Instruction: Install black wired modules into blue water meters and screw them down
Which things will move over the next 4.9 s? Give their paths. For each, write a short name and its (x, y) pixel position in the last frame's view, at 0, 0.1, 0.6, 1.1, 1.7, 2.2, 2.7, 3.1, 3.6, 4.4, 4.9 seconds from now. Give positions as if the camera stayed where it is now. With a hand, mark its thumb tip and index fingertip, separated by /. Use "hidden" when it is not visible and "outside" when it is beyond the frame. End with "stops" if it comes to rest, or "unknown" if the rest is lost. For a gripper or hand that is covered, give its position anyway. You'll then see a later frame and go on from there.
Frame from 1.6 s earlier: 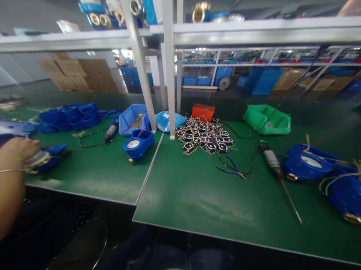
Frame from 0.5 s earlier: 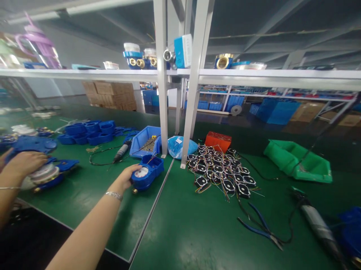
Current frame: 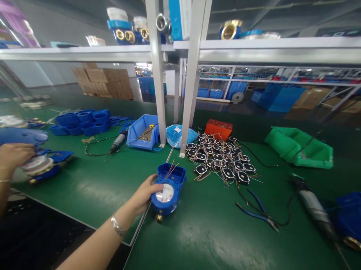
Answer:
blue water meter: (168, 191) (180, 204) (202, 224) (200, 225) stops
blue-handled cutting pliers: (261, 212) (261, 212) (261, 212) (253, 210) (242, 225) (242, 201) (205, 186) (203, 186) (203, 186) (213, 184) (243, 217)
left hand: (165, 185)/(160, 175) (177, 198)/(168, 185) (186, 188)/(179, 178) (190, 185)/(195, 186) stops

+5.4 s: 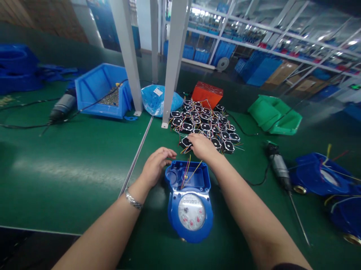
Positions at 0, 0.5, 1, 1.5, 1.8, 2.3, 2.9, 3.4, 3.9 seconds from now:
black wired module: (186, 143) (186, 150) (190, 139) (229, 147) (219, 167) (199, 175) (198, 176) (196, 176) (195, 179)
left hand: (169, 152)/(173, 156) (175, 156)/(169, 143) (170, 147)/(167, 130) (201, 169)/(185, 161) (189, 172)/(181, 176) (178, 172)/(180, 176) (178, 165)/(181, 172) (179, 165)/(179, 171) (182, 172)/(181, 173)
right hand: (192, 146)/(187, 140) (187, 154)/(185, 148) (187, 143)/(185, 135) (224, 157)/(222, 145) (218, 175)/(216, 164) (200, 184)/(195, 173) (201, 184)/(194, 174) (197, 183)/(191, 173) (237, 184)/(231, 178)

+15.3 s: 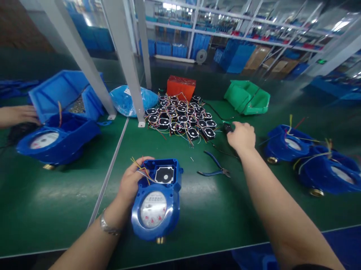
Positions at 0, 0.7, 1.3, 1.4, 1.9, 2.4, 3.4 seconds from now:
blue water meter: (157, 200) (161, 203) (182, 192) (186, 196) (190, 197) (185, 201) (173, 200)
black wired module: (165, 175) (170, 177) (184, 170) (188, 169) (188, 173) (189, 176) (178, 175)
silver and black electric screwdriver: (233, 133) (235, 143) stops
left hand: (152, 171)/(151, 160) (156, 174)/(160, 161) (158, 176)/(163, 157) (160, 178)/(165, 158) (160, 184)/(171, 162) (153, 172)/(163, 164) (157, 173)/(162, 161)
right hand: (228, 136)/(231, 129) (186, 174)/(181, 172) (187, 170)/(184, 164) (187, 168)/(185, 164) (189, 165)/(186, 161) (190, 166)/(187, 161) (192, 167)/(187, 163)

